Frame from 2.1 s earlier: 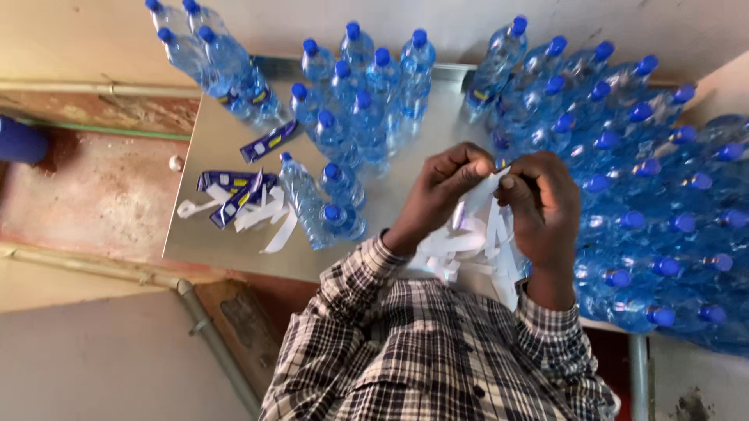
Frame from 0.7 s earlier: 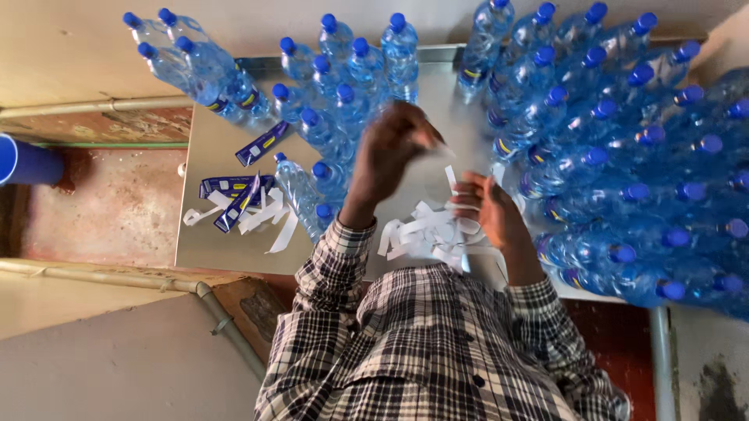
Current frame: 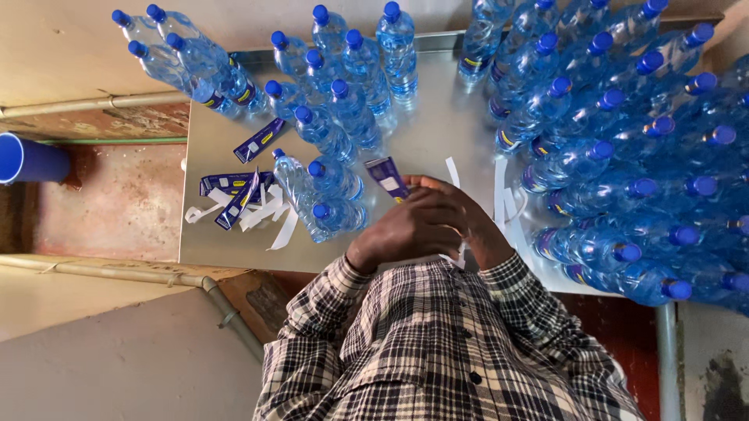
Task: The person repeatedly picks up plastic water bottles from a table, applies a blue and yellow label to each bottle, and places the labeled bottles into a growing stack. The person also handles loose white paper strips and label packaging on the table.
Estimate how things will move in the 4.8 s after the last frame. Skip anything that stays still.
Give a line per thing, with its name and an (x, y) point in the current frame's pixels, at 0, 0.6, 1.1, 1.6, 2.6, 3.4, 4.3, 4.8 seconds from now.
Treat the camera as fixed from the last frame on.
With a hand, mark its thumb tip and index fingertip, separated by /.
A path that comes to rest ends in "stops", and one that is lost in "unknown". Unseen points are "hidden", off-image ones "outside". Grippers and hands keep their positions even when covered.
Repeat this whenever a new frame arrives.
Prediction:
clear blue-capped water bottle: (355, 117) (355, 117) (400, 127) (435, 146) (427, 148) (421, 147) (411, 151) (445, 116)
blue and yellow label: (392, 185) (530, 141) (492, 193) (452, 143) (435, 181) (426, 182) (410, 176) (434, 166)
left hand: (462, 265)/(458, 249) (393, 112)/(332, 103) (426, 127)/(377, 115) (453, 156)/(418, 121) (400, 165)/(404, 175) (401, 164)/(407, 170) (389, 165)/(396, 173) (405, 134)/(409, 142)
right hand: (420, 197)/(410, 183) (536, 146)/(557, 135) (519, 168)/(528, 167) (475, 143)/(485, 146) (459, 158)/(460, 164) (439, 164)/(438, 177) (403, 130)/(409, 151) (445, 122)/(434, 105)

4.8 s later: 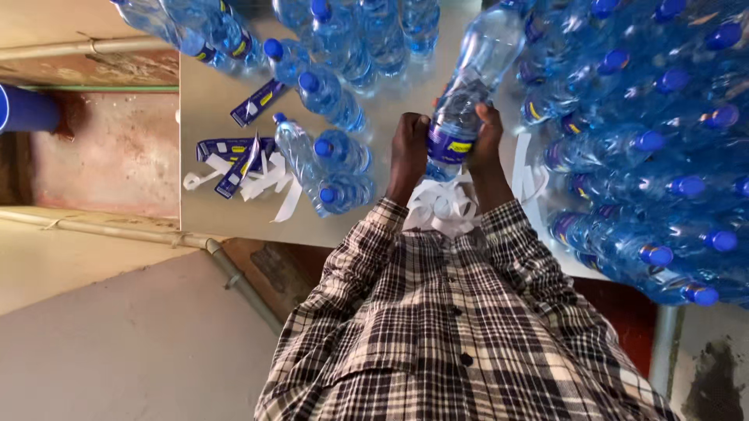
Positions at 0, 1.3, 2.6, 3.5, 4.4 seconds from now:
clear blue-capped water bottle: (470, 91) (521, 48) (515, 33) stops
blue and yellow label: (451, 144) hidden (498, 63) stops
blue and yellow label: (238, 168) (238, 168) (235, 168) (422, 190) (456, 201)
left hand: (424, 111)/(427, 119) (566, 44)/outside (254, 140)/(246, 147) (413, 169)/(410, 144) (435, 159)/(431, 152)
right hand: (471, 100)/(460, 78) (504, 176)/(538, 134) (478, 190)/(492, 161) (456, 171)/(451, 155) (483, 158)/(481, 152)

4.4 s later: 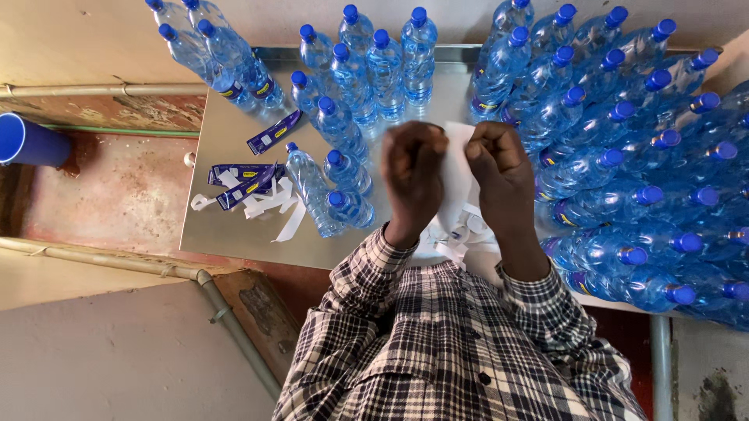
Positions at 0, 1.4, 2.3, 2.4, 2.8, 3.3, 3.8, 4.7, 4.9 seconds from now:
blue and yellow label: (456, 170) (495, 166) (492, 167) (502, 167) (483, 176) (467, 154) (433, 138) (436, 144) (462, 156)
white backing paper strip: hidden hidden hidden hidden hidden (505, 154) (465, 156) (411, 168) (402, 170)
left hand: (438, 142)/(435, 137) (503, 154)/(495, 136) (506, 159)/(506, 160) (509, 161)/(511, 162) (479, 155)/(486, 157) (446, 143)/(453, 143) (399, 125)/(413, 126) (454, 146)/(451, 132) (473, 164)/(469, 153)
right hand: (476, 150)/(475, 148) (506, 159)/(516, 157) (518, 173)/(528, 147) (503, 178)/(532, 142) (530, 156)/(539, 142) (522, 158)/(537, 144) (451, 170)/(451, 150) (456, 198)/(476, 161) (462, 182)/(478, 169)

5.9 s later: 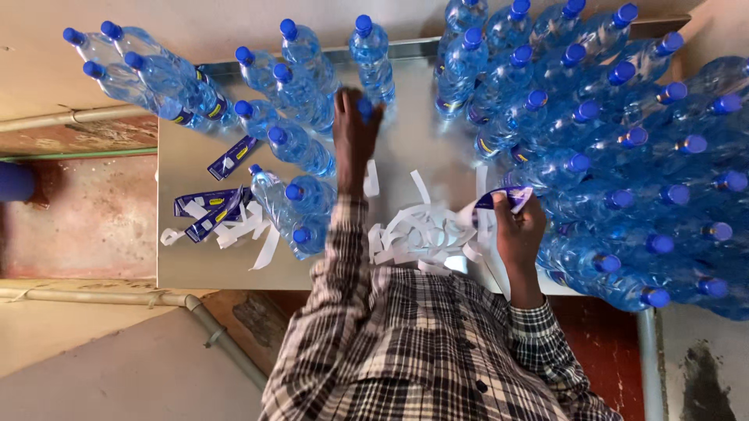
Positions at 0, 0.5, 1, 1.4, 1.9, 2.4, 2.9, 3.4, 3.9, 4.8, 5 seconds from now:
clear blue-capped water bottle: (365, 122) (421, 169) (422, 161) (422, 161) (422, 161) (422, 161) (389, 167) (390, 176) (385, 180) (414, 173) (403, 188)
blue and yellow label: (499, 200) (451, 171) (431, 183) (437, 196) (420, 203) (419, 203) (418, 203) (408, 209) (399, 212) (414, 227) (409, 216)
left hand: (388, 100)/(363, 89) (420, 116)/(406, 115) (406, 171)/(406, 180) (399, 186)/(403, 195) (377, 198)/(382, 204) (375, 196)/(381, 203) (386, 191)/(389, 199) (388, 198)/(396, 203) (386, 199)/(386, 203) (396, 172)/(401, 172) (378, 173)/(391, 165)
right hand: (501, 196)/(505, 202) (459, 166)/(462, 170) (451, 175)/(454, 177) (457, 183)/(459, 182) (440, 185)/(445, 183) (438, 183)/(441, 182) (431, 185)/(430, 192) (417, 196)/(413, 193) (395, 180)/(393, 198) (409, 204)/(412, 167) (397, 230)/(404, 176)

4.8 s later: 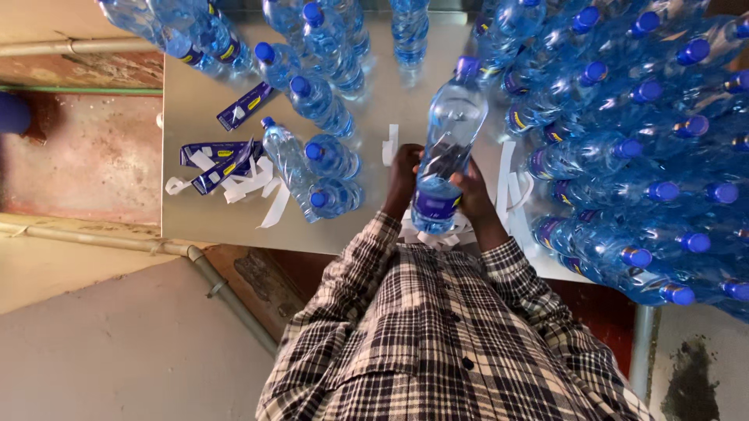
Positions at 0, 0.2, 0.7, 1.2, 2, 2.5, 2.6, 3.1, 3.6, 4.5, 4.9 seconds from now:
clear blue-capped water bottle: (449, 145) (434, 161) (494, 115) (505, 82) stops
blue and yellow label: (435, 202) (431, 191) (462, 128) (482, 105) stops
blue and yellow label: (217, 153) (217, 153) (217, 153) (217, 153) (211, 155) (283, 173) (327, 173) (413, 168) (458, 149) (477, 178) (472, 188)
left hand: (426, 143)/(429, 142) (407, 142)/(420, 135) (408, 237)/(413, 222) (244, 150)/(235, 142) (229, 138)/(220, 145) (265, 159)/(264, 159) (310, 170)/(305, 157) (422, 174)/(401, 154) (395, 136)/(397, 132) (479, 167)/(475, 167) (476, 182)/(475, 191)
right hand: (438, 179)/(444, 138) (421, 205)/(434, 147) (471, 120)/(508, 91) (491, 98)/(543, 74) (485, 159)/(503, 136) (361, 162)/(360, 127) (358, 159)/(359, 142) (434, 159)/(441, 169) (483, 159)/(488, 157) (472, 193)/(492, 158) (477, 192)/(490, 160)

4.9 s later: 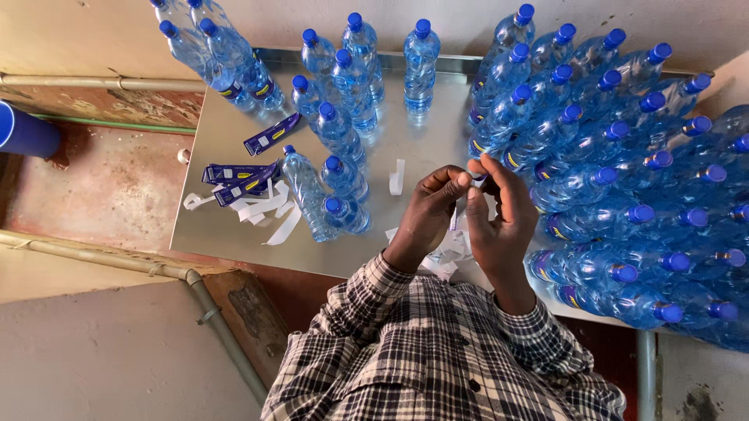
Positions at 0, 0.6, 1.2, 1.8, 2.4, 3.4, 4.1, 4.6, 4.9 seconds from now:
clear blue-capped water bottle: (346, 214) (346, 214) (346, 214) (346, 214) (346, 214) (369, 219) (423, 178) stops
blue and yellow label: (470, 184) (468, 179) (402, 147) (453, 189) (402, 220) (496, 202) (432, 186) (427, 213) (425, 208)
left hand: (474, 178)/(474, 189) (465, 177)/(469, 179) (344, 138)/(353, 137) (478, 277)/(484, 235) (444, 282)/(445, 213) (396, 224)/(354, 209) (435, 192)/(411, 178) (396, 199)/(395, 206) (394, 195)/(394, 205)
right hand: (475, 191)/(486, 162) (475, 190)/(490, 173) (496, 185)/(504, 177) (467, 192)/(455, 179) (444, 208)/(452, 180) (513, 188)/(524, 195) (451, 176)/(459, 178) (449, 201)/(454, 202) (446, 195)/(450, 195)

